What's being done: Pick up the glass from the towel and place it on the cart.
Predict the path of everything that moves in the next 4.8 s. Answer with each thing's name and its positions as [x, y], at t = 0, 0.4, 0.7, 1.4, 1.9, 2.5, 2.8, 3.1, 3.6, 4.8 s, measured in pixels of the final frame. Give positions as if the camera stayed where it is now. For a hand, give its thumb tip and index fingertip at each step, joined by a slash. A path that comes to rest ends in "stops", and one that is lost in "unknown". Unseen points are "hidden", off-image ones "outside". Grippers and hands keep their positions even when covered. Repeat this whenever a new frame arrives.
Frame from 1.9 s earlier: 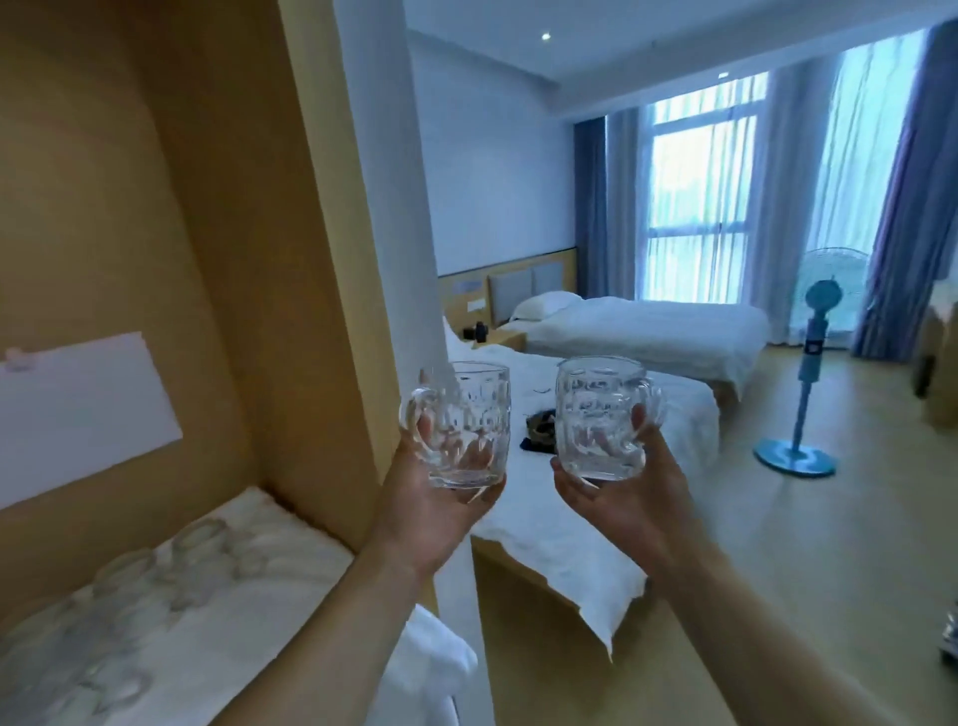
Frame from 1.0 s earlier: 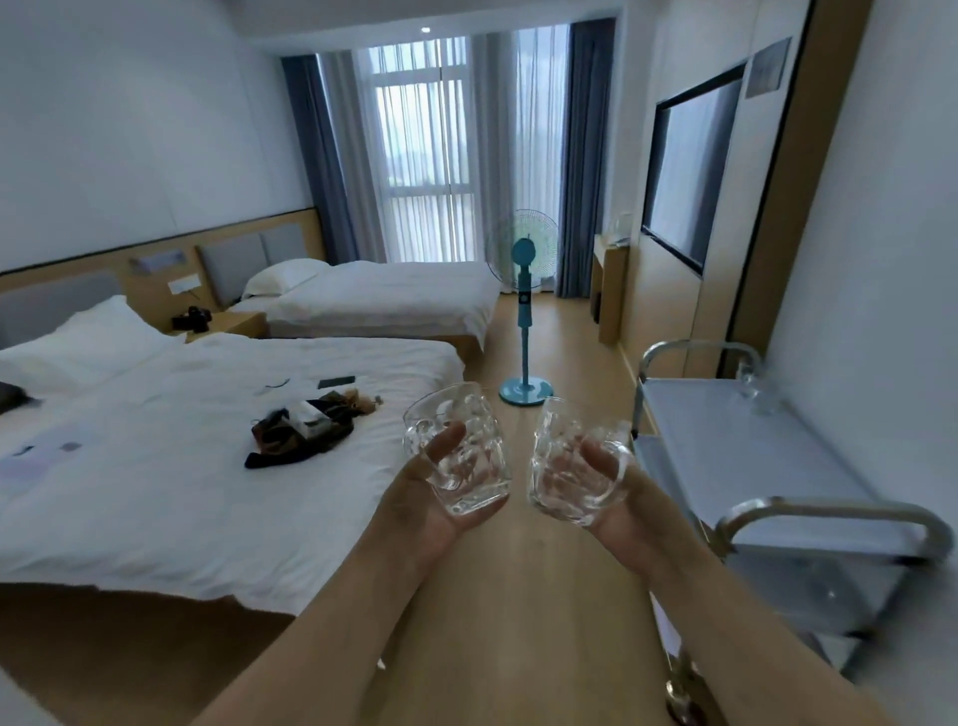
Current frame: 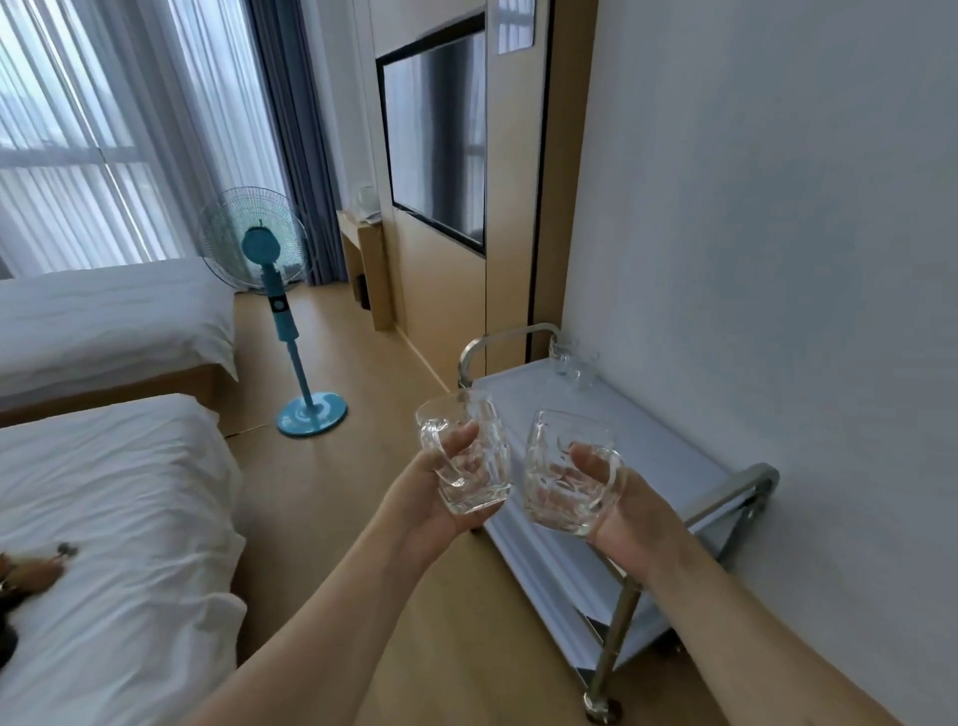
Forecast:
clear glass mug: [467, 451] [464, 420] [469, 360] [499, 339] [520, 344] [549, 380] [550, 389] [555, 392] [558, 398] [628, 436]
clear glass mug: [570, 472] [547, 419] [541, 349] [544, 315] [528, 307] [580, 362] [596, 370] [603, 364] stops
left hand: [486, 440]/[495, 436] [477, 391]/[485, 390] [487, 329]/[497, 339] [506, 302]/[512, 318] [513, 302]/[525, 324] [554, 340]/[553, 356] [568, 354]/[555, 363] [569, 374]/[557, 358] [576, 383]/[561, 360] [600, 420]/[606, 396]
right hand: [576, 448]/[552, 456] [561, 405]/[534, 406] [544, 333]/[528, 339] [544, 310]/[538, 320] [535, 312]/[539, 323] [583, 361]/[589, 372] [582, 379]/[610, 382] [584, 375]/[615, 377] [588, 386]/[616, 375] [603, 403]/[649, 398]

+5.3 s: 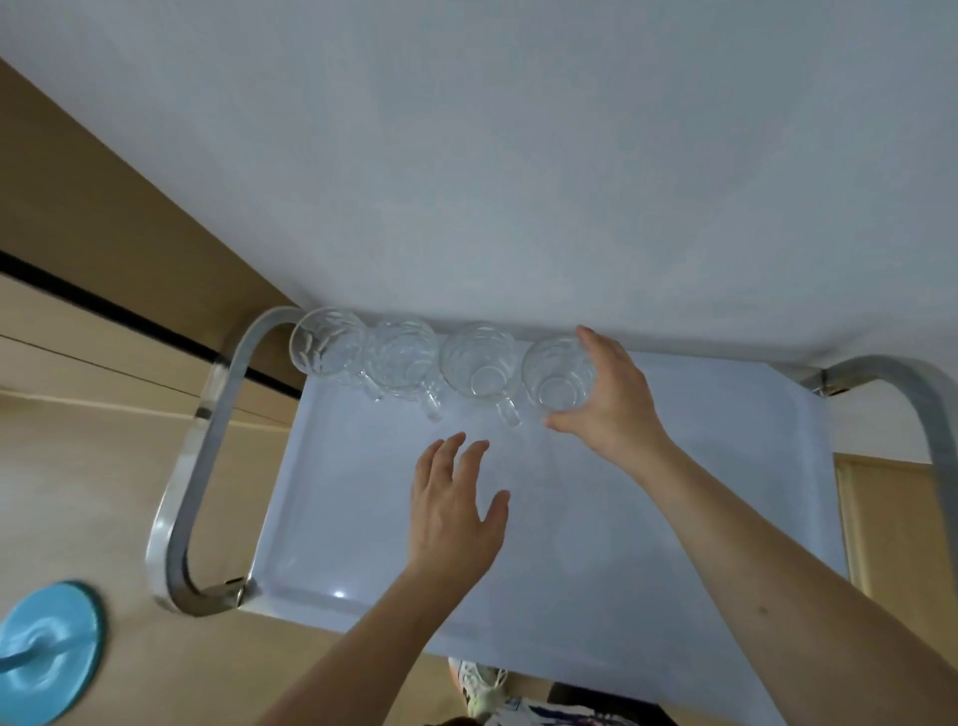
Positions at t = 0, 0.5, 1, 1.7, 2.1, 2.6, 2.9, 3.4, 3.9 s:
clear glass mug: [558, 376] [522, 345] [522, 345] [522, 345] hidden hidden hidden hidden hidden
left hand: [502, 492]/[480, 446] [496, 482]/[478, 426] [610, 574]/[606, 467] unknown
right hand: [544, 418]/[583, 328] [566, 435]/[621, 341] [684, 631]/[809, 537] unknown

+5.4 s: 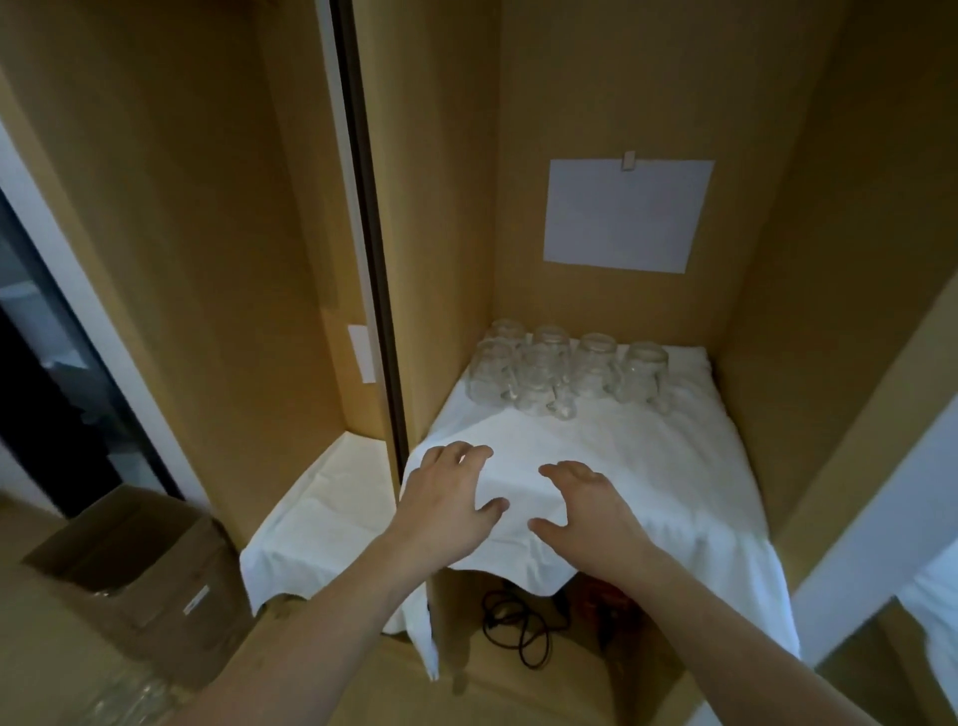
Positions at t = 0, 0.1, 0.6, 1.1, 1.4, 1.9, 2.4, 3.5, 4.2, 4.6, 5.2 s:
clear glass mug: [506, 340] [506, 340] [506, 340] [506, 340] [509, 344] [508, 353] [528, 266] [562, 309] [858, 387] outside hidden
clear glass mug: [551, 350] [551, 350] [551, 350] [551, 350] [549, 350] [548, 355] [593, 259] [716, 339] outside hidden hidden
left hand: [509, 490]/[492, 441] [510, 476]/[494, 428] [521, 384]/[510, 353] [534, 329]/[522, 313] [525, 342]/[514, 318] [524, 352]/[520, 332] [548, 270]/[539, 236] [543, 292]/[570, 321] [848, 346]/[922, 391] outside unknown
right hand: [529, 516]/[541, 461] [531, 499]/[545, 447] [544, 391]/[554, 359] [546, 338]/[554, 319] [531, 349]/[535, 324] [538, 352]/[535, 335] [580, 245]/[603, 226] [722, 327]/[711, 319] outside unknown

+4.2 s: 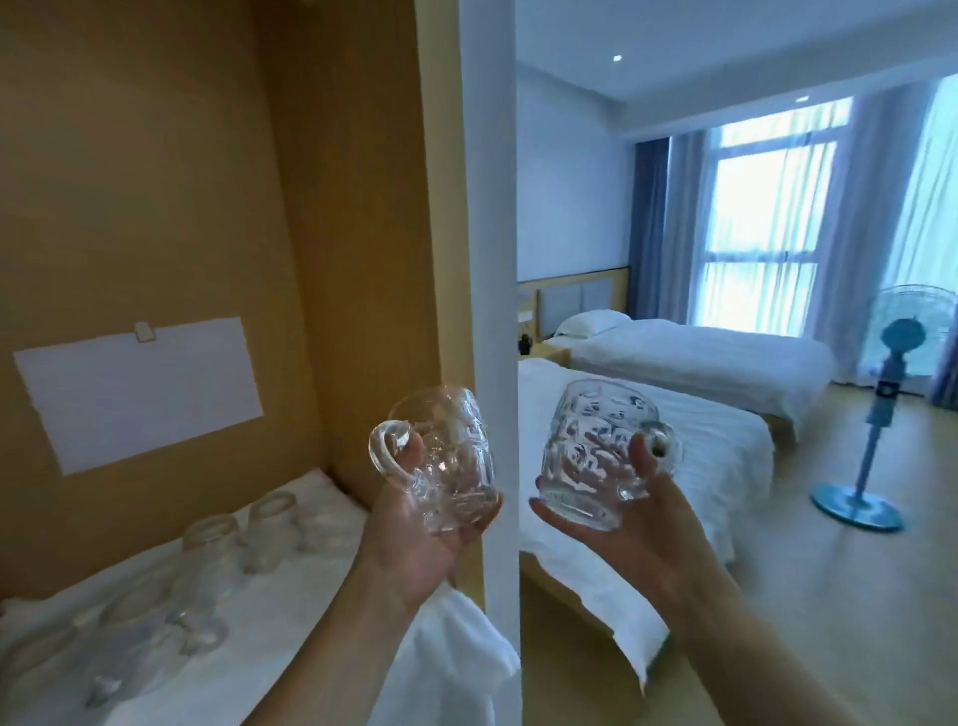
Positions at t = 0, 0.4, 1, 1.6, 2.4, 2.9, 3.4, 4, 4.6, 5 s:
clear glass mug: [446, 458] [669, 456] [868, 439] [918, 400] outside outside outside outside outside outside
clear glass mug: [597, 454] [811, 470] outside outside outside outside outside outside outside outside
left hand: [429, 438]/[472, 443] [687, 435]/[687, 449] [884, 425]/[898, 435] [934, 376]/outside outside unknown
right hand: [621, 433]/[568, 429] [851, 458]/[775, 442] outside outside outside outside outside outside outside outside

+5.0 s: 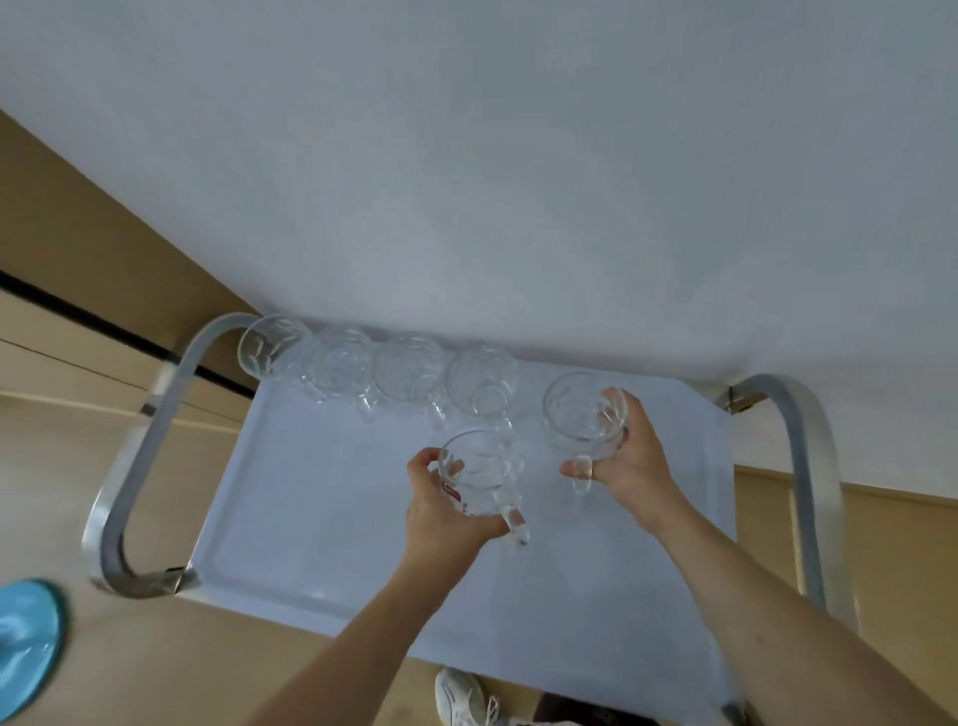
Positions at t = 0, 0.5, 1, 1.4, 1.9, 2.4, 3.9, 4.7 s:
clear glass mug: [481, 475] [493, 494] [534, 517] [625, 537] [665, 450] [648, 407] outside hidden
clear glass mug: [584, 418] [563, 397] [558, 388] [558, 388] [558, 388] [558, 388] [558, 388] hidden
left hand: [526, 528]/[457, 456] [532, 551]/[465, 475] [568, 580]/[509, 497] [643, 591]/[589, 495] [571, 526]/[546, 450] [539, 515]/[515, 446] unknown
right hand: [554, 475]/[595, 398] [555, 455]/[571, 375] [605, 454]/[628, 417] [588, 579]/[652, 459] [628, 483]/[693, 392] [617, 443]/[675, 363] unknown

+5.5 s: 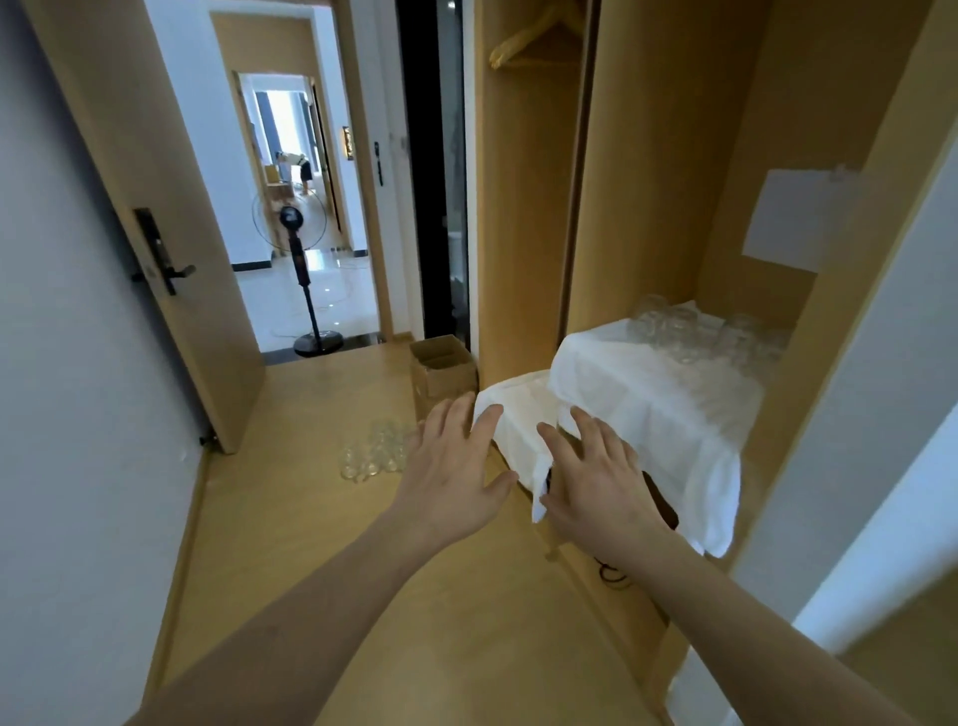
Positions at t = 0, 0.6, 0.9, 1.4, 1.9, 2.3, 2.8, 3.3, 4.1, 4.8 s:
clear glass mug: [737, 343] [737, 343] [737, 343] [737, 343] [737, 343] [737, 343] [737, 343] [739, 346] [748, 296] [695, 230]
clear glass mug: [769, 356] [769, 356] [769, 356] [769, 356] [769, 356] [769, 356] [769, 356] [775, 356] [781, 336] [738, 261]
left hand: [515, 467]/[495, 401] [540, 395]/[537, 348] [566, 353]/[566, 314] [616, 334]/[619, 303] [639, 310]/[652, 283] [654, 312]/[670, 289] [718, 313]/[733, 293] [752, 334]/[765, 317] [755, 289]/[762, 273] [668, 215]/[696, 228]
right hand: [544, 499]/[548, 431] [561, 409]/[570, 361] [578, 366]/[593, 323] [624, 347]/[644, 313] [646, 330]/[672, 302] [657, 336]/[686, 313] [729, 332]/[761, 313] [754, 353]/[778, 323] [753, 331]/[805, 311] [720, 245]/[732, 253]

